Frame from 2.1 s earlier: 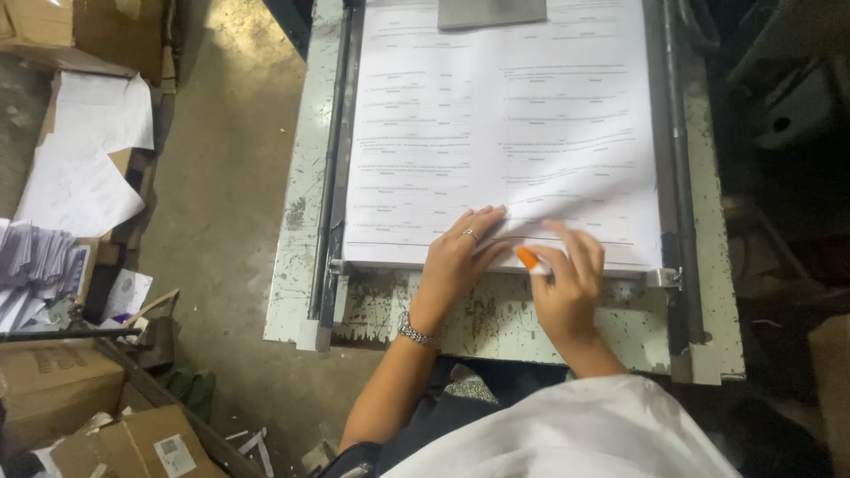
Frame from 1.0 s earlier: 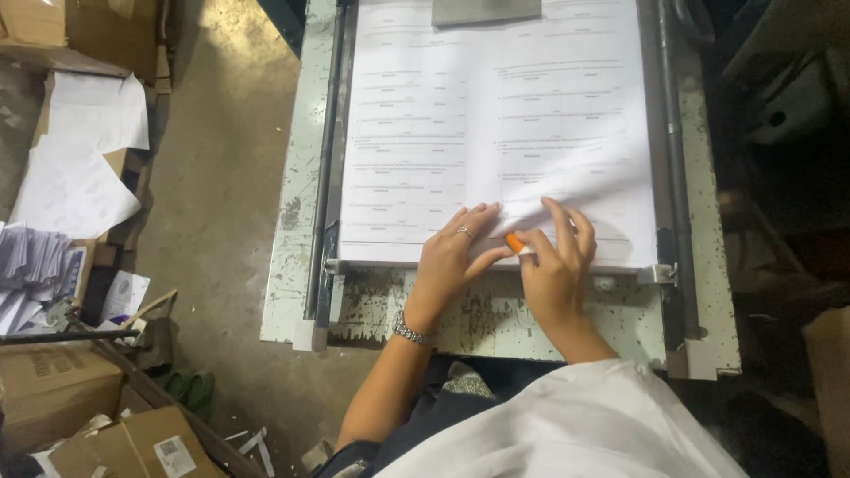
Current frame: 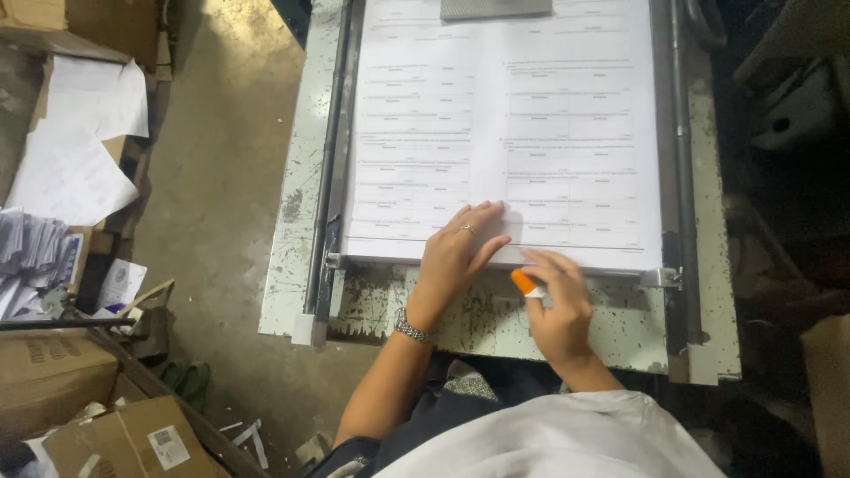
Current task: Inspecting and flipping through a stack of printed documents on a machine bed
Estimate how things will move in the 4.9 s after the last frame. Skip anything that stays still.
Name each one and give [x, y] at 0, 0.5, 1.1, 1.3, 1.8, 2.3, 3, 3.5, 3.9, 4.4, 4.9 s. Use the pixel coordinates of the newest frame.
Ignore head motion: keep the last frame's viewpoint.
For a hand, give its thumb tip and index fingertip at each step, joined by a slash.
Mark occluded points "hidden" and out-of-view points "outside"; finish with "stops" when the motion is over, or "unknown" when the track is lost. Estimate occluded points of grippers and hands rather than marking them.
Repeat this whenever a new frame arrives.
small white tube with orange cap: [529, 285] [521, 243] [515, 291] [515, 292] [526, 236] [528, 243] [531, 298] [546, 270] [531, 248] [533, 248] [531, 238]
right hand: [525, 274]/[521, 271] [519, 233]/[525, 233] [510, 281]/[509, 280] [510, 283]/[508, 280] [522, 229]/[532, 229] [527, 238]/[534, 237] [521, 287]/[518, 279] [534, 258]/[540, 255] [542, 247]/[534, 225] [530, 250]/[531, 228] [543, 240]/[525, 224]

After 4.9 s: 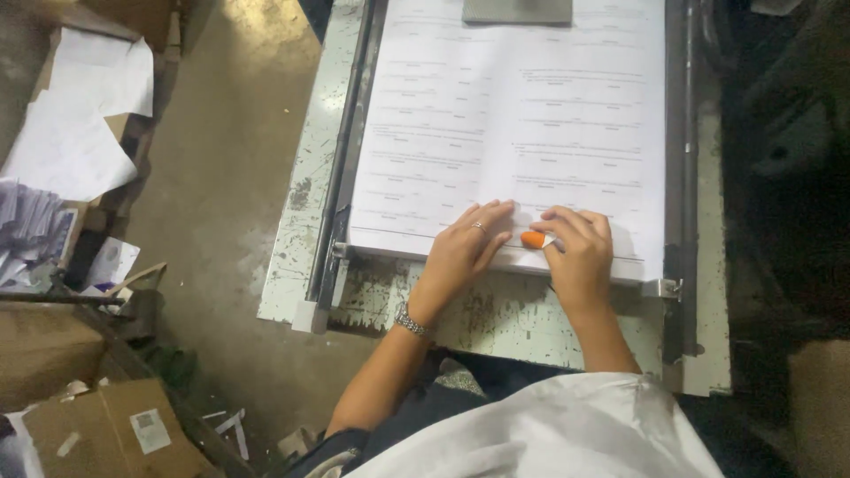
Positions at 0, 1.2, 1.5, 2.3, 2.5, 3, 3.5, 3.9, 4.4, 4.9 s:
small white tube with orange cap: [538, 240] [534, 242] [533, 240] [536, 250] [532, 258] [528, 245] [557, 274] [547, 247] [535, 300] [535, 304]
left hand: [510, 238]/[514, 206] [518, 263]/[514, 251] [510, 282]/[513, 261] [516, 249]/[515, 236] [501, 235]/[521, 208] [517, 270]/[516, 209] [518, 261]/[515, 210] [520, 271]/[522, 214] [519, 257]/[515, 205] [512, 241]/[515, 210]
right hand: [549, 243]/[533, 226] [547, 243]/[534, 227] [545, 241]/[534, 228] [539, 248]/[531, 229] [535, 257]/[534, 229] [541, 247]/[531, 230] [544, 264]/[553, 253] [557, 248]/[551, 233] [527, 288]/[526, 270] [523, 294]/[526, 272]

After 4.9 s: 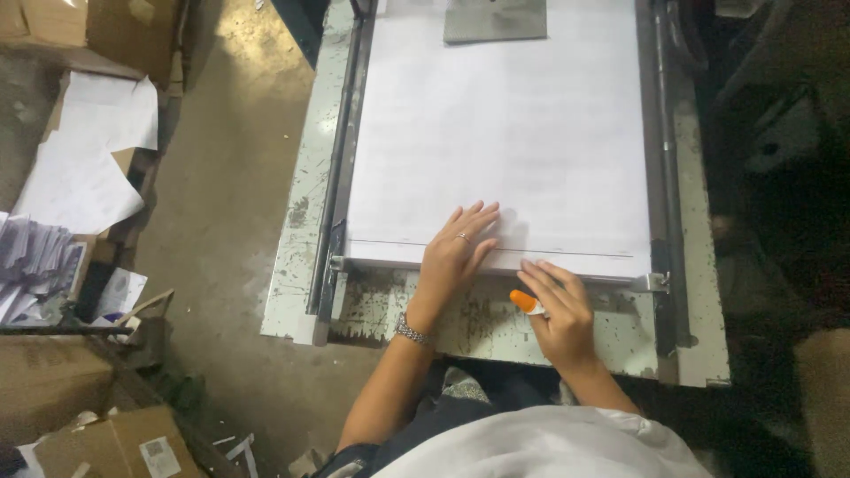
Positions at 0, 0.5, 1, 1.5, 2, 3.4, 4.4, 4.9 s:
small white tube with orange cap: [527, 303] [538, 309] [536, 322] [551, 316] [540, 319] [535, 320] [539, 252] [545, 291]
left hand: [500, 243]/[501, 213] [501, 242]/[504, 219] [506, 250]/[501, 213] [502, 247]/[497, 213] [500, 248]/[496, 212] [509, 251]/[501, 214] [509, 253]/[501, 213] [515, 258]/[492, 198]
right hand: [516, 294]/[516, 272] [524, 301]/[542, 259] [522, 316]/[543, 264] [540, 309]/[561, 259] [524, 316]/[550, 260] [517, 315]/[548, 261] [544, 248]/[544, 245] [548, 280]/[538, 281]

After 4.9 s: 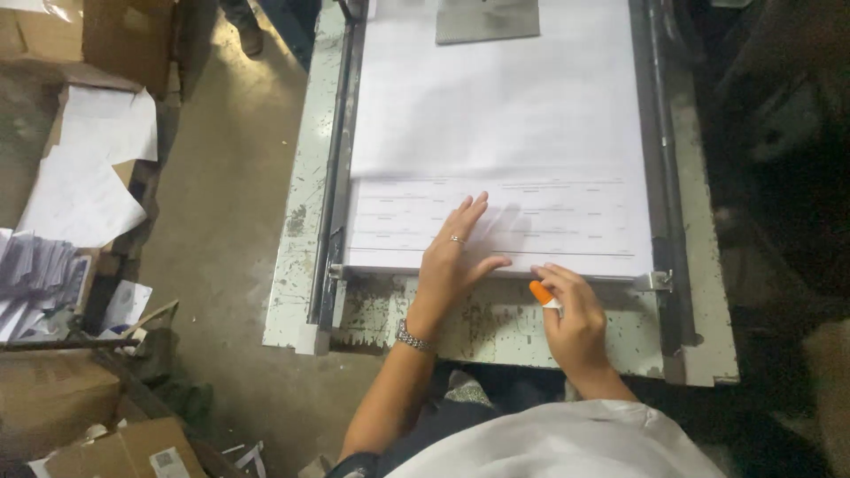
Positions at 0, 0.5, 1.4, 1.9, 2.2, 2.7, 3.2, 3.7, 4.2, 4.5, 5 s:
small white tube with orange cap: [545, 295] [538, 252] [536, 302] [552, 274] [535, 249] [534, 297] [541, 261] [538, 259] [531, 249] [546, 261] [542, 249]
left hand: [514, 262]/[488, 203] [514, 268]/[500, 217] [517, 272]/[504, 224] [508, 251]/[502, 223] [513, 263]/[507, 224] [513, 261]/[501, 218] [511, 258]/[503, 226] stops
right hand: [548, 284]/[538, 285] [540, 247]/[545, 246] [538, 296]/[536, 295] [549, 267]/[558, 267] [540, 250]/[538, 244] [537, 289]/[531, 288] [544, 258]/[545, 254] [534, 252]/[539, 251] [535, 246]/[530, 244] [551, 258]/[547, 254] [548, 248]/[538, 239]

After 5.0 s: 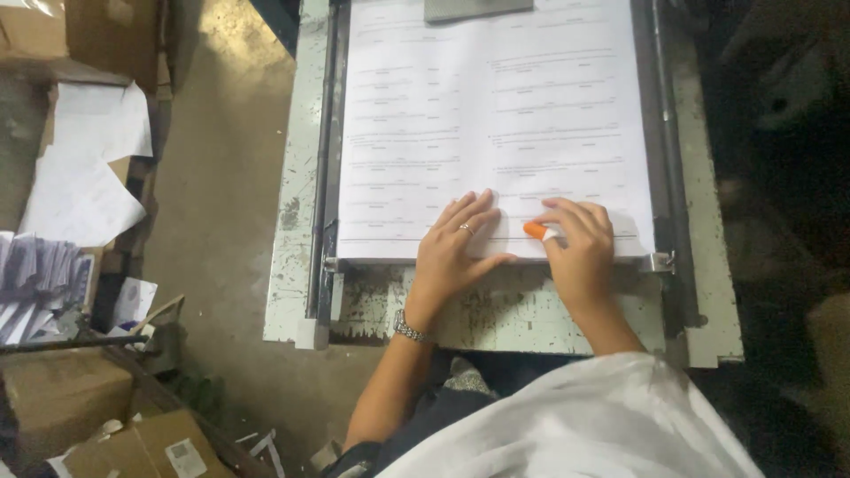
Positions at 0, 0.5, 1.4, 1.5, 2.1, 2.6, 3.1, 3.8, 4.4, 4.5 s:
small white tube with orange cap: [539, 232] [538, 229] [528, 252] [531, 251] [552, 262] [556, 273] [559, 273] [551, 291] [533, 293] [534, 294]
left hand: [515, 264]/[500, 215] [517, 272]/[502, 212] [515, 250]/[507, 208] [514, 258]/[508, 211] [507, 248]/[508, 245] [505, 246]/[509, 245] [503, 247]/[508, 242] [506, 251]/[504, 244] [503, 238]/[507, 223] [505, 238]/[508, 227]
right hand: [546, 231]/[535, 223] [549, 229]/[540, 221] [523, 242]/[522, 235] [523, 241]/[524, 233] [538, 250]/[541, 243] [547, 259]/[544, 252] [549, 259]/[547, 253] [544, 278]/[536, 270] [527, 283]/[524, 268] [528, 281]/[524, 268]

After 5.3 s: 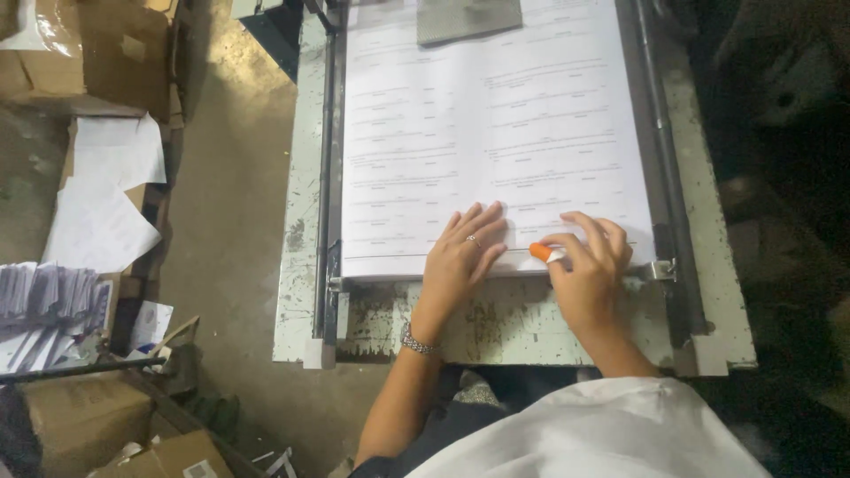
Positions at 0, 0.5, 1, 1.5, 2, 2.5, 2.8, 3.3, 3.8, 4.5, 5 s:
small white tube with orange cap: [546, 252] [542, 259] [543, 285] [544, 264] [537, 246] [548, 277] [548, 299] [547, 300] [537, 240] [540, 309] [529, 310]
left hand: [508, 248]/[510, 221] [512, 255]/[505, 215] [514, 260]/[503, 216] [513, 254]/[505, 218] [517, 267]/[504, 219] [520, 265]/[500, 213] [520, 261]/[506, 216] [512, 251]/[506, 220] [515, 261]/[506, 221] [513, 253]/[506, 220] [517, 264]/[506, 221]
right hand: [557, 254]/[548, 246] [553, 261]/[546, 254] [538, 276]/[535, 278] [552, 260]/[547, 247] [546, 250]/[535, 237] [546, 269]/[538, 265] [542, 284]/[539, 275] [533, 290]/[535, 273] [550, 244]/[540, 216] [520, 300]/[524, 276] [512, 313]/[534, 251]

